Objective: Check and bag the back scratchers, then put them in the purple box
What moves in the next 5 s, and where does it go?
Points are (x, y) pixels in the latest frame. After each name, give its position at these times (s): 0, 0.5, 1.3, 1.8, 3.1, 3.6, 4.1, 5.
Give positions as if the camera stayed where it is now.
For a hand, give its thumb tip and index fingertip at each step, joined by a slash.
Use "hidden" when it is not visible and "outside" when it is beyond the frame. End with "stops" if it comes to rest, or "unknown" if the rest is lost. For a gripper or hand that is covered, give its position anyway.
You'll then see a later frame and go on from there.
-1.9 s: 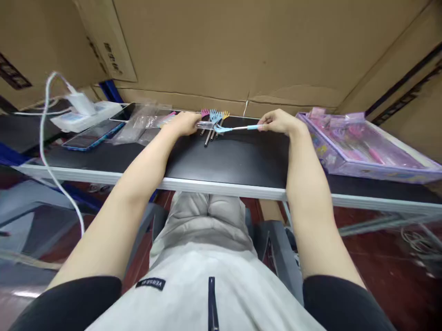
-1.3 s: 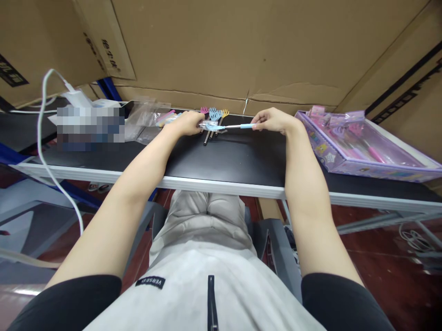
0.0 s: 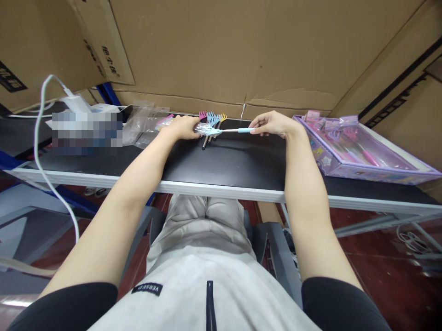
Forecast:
blue back scratcher with blue handle: (229, 131) (219, 130) (206, 126) (207, 128) (227, 138) (225, 136) (224, 137) (222, 141)
clear plastic bag: (200, 129) (202, 129) (201, 125) (205, 128) (229, 146) (227, 143) (224, 141) (221, 145)
left hand: (197, 136)/(199, 129) (203, 135)/(204, 131) (204, 132)/(205, 130) (207, 132)/(208, 131) (230, 144)/(238, 142) (223, 145)/(234, 139) (222, 139)/(227, 138) (224, 141)/(225, 141)
right hand: (242, 135)/(250, 131) (231, 136)/(239, 131) (218, 129)/(228, 125) (209, 134)/(222, 129) (250, 135)/(250, 138) (248, 139)/(250, 140) (246, 140)/(248, 139) (281, 130)/(292, 126)

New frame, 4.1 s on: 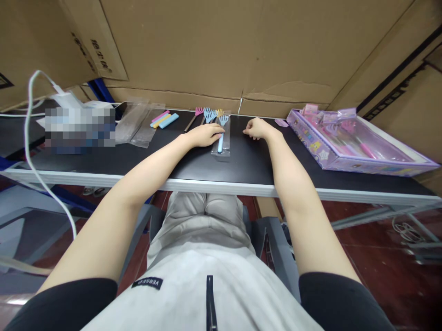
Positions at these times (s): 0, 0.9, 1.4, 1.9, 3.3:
small pink label: (281, 122) (281, 122) (281, 120) (283, 118) (267, 117)
left hand: (219, 135)/(225, 134) (222, 137)/(223, 137) (222, 137)/(223, 137) (222, 137)/(223, 138) (218, 139)/(213, 139)
right hand: (244, 135)/(246, 135) (279, 125)/(291, 121) (283, 123)/(290, 117) (287, 118)/(292, 116) (270, 119)/(268, 120)

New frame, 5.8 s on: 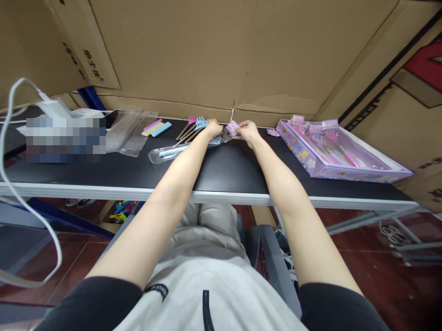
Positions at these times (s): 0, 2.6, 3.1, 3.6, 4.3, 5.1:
blue back scratcher with blue handle: (181, 149) (179, 150) (179, 151) (186, 143) (198, 130) (189, 117)
clear plastic bag: (181, 150) (179, 151) (179, 152) (186, 144) (197, 131) (188, 116)
small pink label: (232, 129) (227, 135) (226, 135) (225, 135) (215, 94) (149, 101)
right hand: (234, 131)/(239, 125) (228, 133)/(231, 131) (224, 128)/(230, 127) (226, 135)/(230, 133) (228, 108)/(234, 111) (214, 126)/(214, 122)

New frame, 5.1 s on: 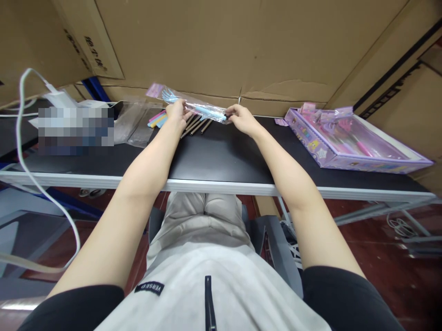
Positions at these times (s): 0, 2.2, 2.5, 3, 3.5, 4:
blue back scratcher with blue handle: (195, 107) (329, 136) (333, 138) stops
clear plastic bag: (195, 106) (329, 135) (333, 137) stops
small pink label: (155, 91) (315, 116) hidden hidden hidden hidden
blue back scratcher with metal shaft: (199, 126) (199, 126) (199, 126) (199, 126) (196, 125) (201, 117)
light blue handle grip: (162, 124) (162, 124) (162, 124) (162, 124) (171, 117) (174, 114)
left hand: (187, 97)/(182, 97) (199, 108)/(199, 104) (177, 116)/(176, 111) (174, 123)/(171, 116) (175, 123)/(171, 117) (178, 120)/(172, 116)
right hand: (221, 116)/(221, 111) (318, 119)/(321, 113) (247, 112)/(245, 107) (203, 125)/(196, 127) (204, 127)/(195, 127) (201, 113)/(196, 114)

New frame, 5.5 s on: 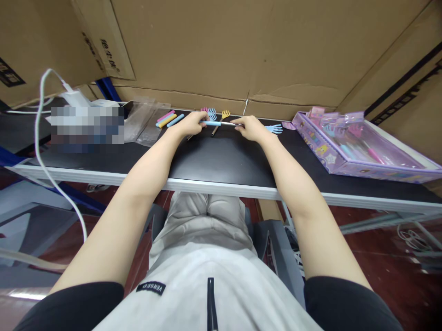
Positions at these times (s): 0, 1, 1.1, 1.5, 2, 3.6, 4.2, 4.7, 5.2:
blue back scratcher with metal shaft: (249, 127) (246, 130) (245, 131) (245, 131) (245, 130) (243, 128) (241, 124) (236, 124) (235, 125)
left hand: (204, 127)/(209, 125) (203, 129)/(209, 128) (203, 129)/(209, 128) (203, 129)/(208, 128) (203, 129)/(206, 127) (206, 128)/(209, 126) (206, 125)/(209, 124) (213, 127)/(215, 127) (215, 129)/(216, 129)
right hand: (235, 128)/(228, 124) (233, 135)/(225, 130) (233, 135)/(225, 130) (233, 135)/(225, 131) (231, 134)/(225, 131) (228, 134)/(225, 127) (236, 123)/(236, 130) (235, 124)/(233, 129) (232, 125)/(230, 129)

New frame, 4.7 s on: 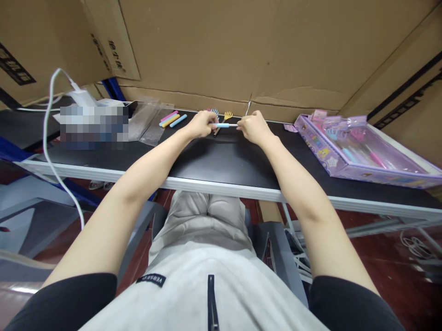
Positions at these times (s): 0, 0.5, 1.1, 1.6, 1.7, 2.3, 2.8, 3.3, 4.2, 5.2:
blue back scratcher with metal shaft: (238, 126) (237, 127) (239, 125) (236, 134) (235, 134) (235, 134) (235, 134) (235, 134) (248, 120) (244, 107)
light blue handle grip: (222, 125) (223, 127) (233, 136) (234, 145) (233, 142) (233, 142) (233, 142) (233, 142) (235, 130) (199, 113)
left hand: (215, 128)/(217, 128) (217, 130)/(218, 130) (232, 141)/(235, 135) (234, 139)/(236, 138) (227, 131)/(229, 128) (197, 125)/(198, 128) (196, 125)/(198, 129) (223, 131)/(225, 128) (228, 138)/(234, 130) (204, 116)/(200, 115)
right hand: (237, 126)/(235, 131) (234, 126)/(232, 131) (240, 127)/(233, 129) (242, 133)/(231, 130) (244, 130)/(234, 123) (251, 133)/(249, 129) (251, 134)/(248, 129) (251, 134)/(247, 129) (245, 103)/(244, 114) (289, 95)/(281, 105)

